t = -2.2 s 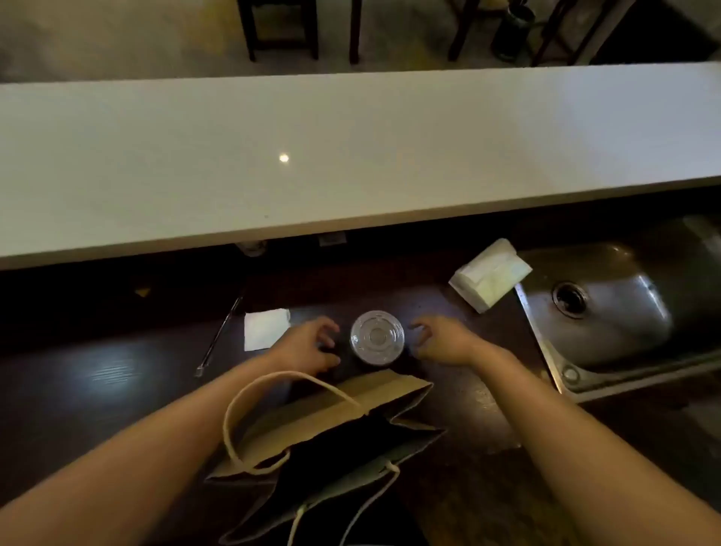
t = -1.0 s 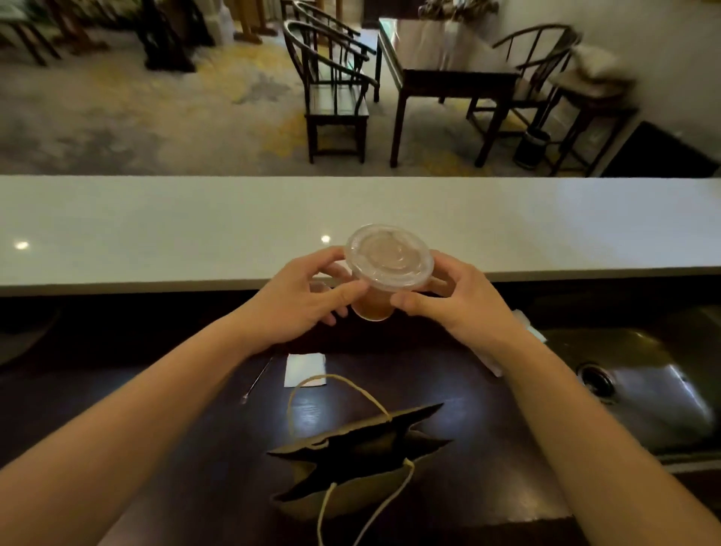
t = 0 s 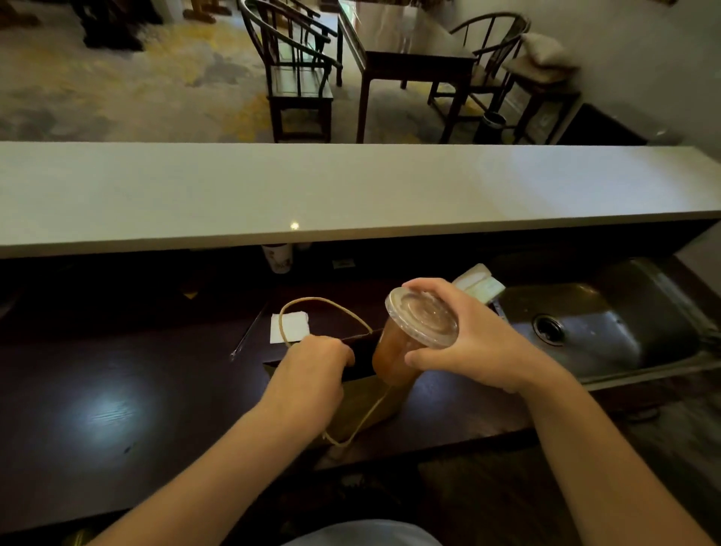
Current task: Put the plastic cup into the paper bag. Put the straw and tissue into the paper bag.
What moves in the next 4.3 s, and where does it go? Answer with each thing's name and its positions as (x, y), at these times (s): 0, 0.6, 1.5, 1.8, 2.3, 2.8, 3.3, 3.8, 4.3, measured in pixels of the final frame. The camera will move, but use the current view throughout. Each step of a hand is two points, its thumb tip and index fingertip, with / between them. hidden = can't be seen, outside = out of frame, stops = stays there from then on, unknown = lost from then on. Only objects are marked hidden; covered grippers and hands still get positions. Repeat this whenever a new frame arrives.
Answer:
lidded clear plastic cup: (410, 334) (381, 362) (351, 382) (346, 381) (343, 387) (356, 377) stops
brown paper bag with handles: (355, 394) (337, 373) (345, 364) (343, 360) (342, 357) (348, 361) stops
wrapped black straw: (248, 332) (248, 332) (248, 332) (248, 332) (248, 332) (248, 332) (248, 332) (259, 320) (270, 316)
white folded tissue: (290, 326) (290, 326) (290, 326) (290, 326) (290, 326) (290, 326) (290, 326) (287, 327) (306, 315)
left hand: (336, 364)/(360, 352) (331, 410)/(307, 330) (330, 415)/(303, 308) (326, 421)/(298, 304) (324, 415)/(300, 298) (299, 340)/(313, 314) (261, 308)/(261, 304) (247, 343)/(241, 341) (265, 346)/(268, 333)
right hand: (406, 359)/(401, 287) (375, 386)/(377, 319) (358, 380)/(360, 342) (360, 385)/(346, 344) (360, 392)/(334, 349) (400, 248)/(393, 256) (335, 291)/(331, 295) (296, 325)/(293, 311) (311, 319)/(310, 308)

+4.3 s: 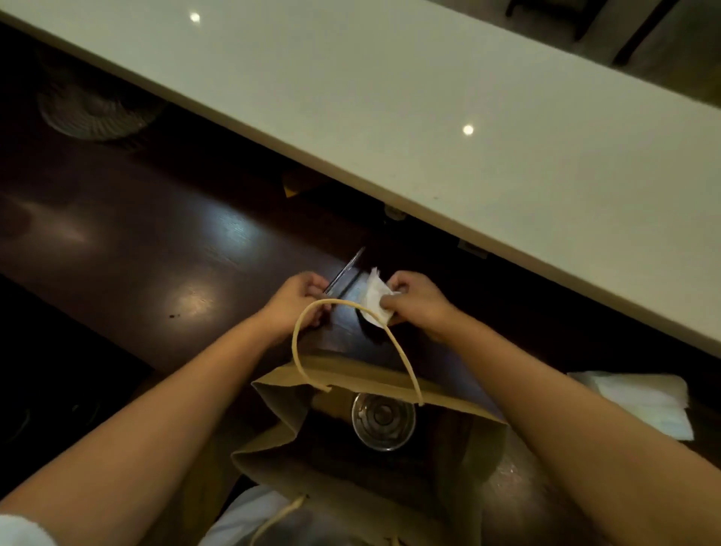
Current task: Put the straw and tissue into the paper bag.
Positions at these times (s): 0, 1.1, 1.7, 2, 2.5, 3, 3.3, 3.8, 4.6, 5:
brown paper bag with handles: (372, 445) (372, 445) (372, 445) (372, 445) (372, 445) (362, 433) (348, 441) (338, 461) (335, 492) (328, 505)
wrapped black straw: (342, 272) (430, 271) (411, 249) (384, 292) (367, 331) (381, 379) (354, 362) (341, 319) (373, 388) hidden
white folded tissue: (379, 299) (458, 533) (421, 517) (413, 519) (412, 494) (340, 448) (314, 432) (300, 456) (255, 532) (255, 532)
left hand: (317, 305)/(328, 293) (334, 508)/outside (326, 403)/(346, 431) (327, 416)/(342, 433) (319, 415)/(335, 410) (323, 458)/(337, 412) (298, 445)/(297, 426) (301, 416)/(311, 411) (292, 529)/(317, 381) (288, 535)/(312, 385)
right hand: (383, 306)/(386, 298) (443, 506)/(443, 466) (405, 512)/(410, 484) (397, 506)/(407, 486) (401, 494)/(405, 471) (324, 403)/(328, 403) (341, 402)/(337, 404) (267, 467)/(255, 390) (401, 490)/(380, 478) (383, 496)/(380, 454)

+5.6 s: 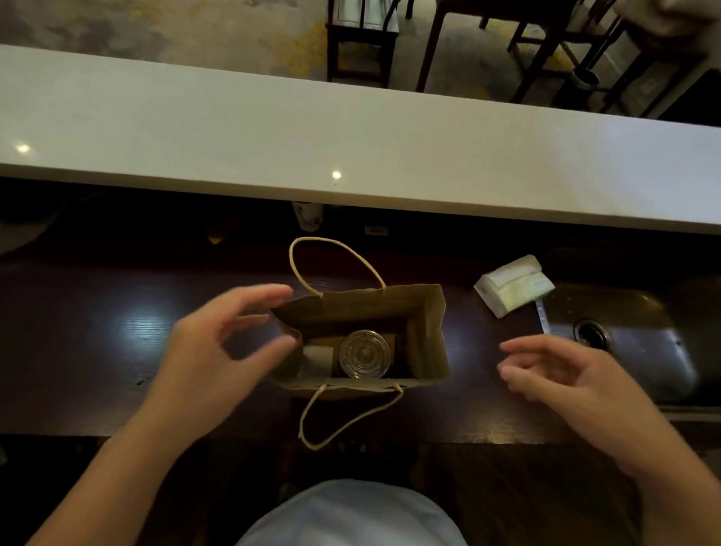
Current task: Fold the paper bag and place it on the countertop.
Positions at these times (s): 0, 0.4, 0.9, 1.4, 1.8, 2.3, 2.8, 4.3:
brown paper bag with handles: (360, 343) (353, 354) (349, 357) (350, 363) (360, 362) (352, 363) (350, 358) (399, 102)
left hand: (293, 345)/(293, 291) (300, 395)/(307, 352) (314, 376)/(309, 343) (281, 358)/(290, 353) (323, 363)/(324, 343) (310, 341)/(312, 331) (313, 343)/(314, 332) (347, 67)/(343, 44)
right hand: (510, 383)/(497, 353) (416, 397)/(408, 346) (392, 390)/(389, 361) (424, 356)/(419, 353) (397, 355)/(393, 330) (396, 341)/(398, 337) (385, 341)/(386, 334) (453, 76)/(459, 65)

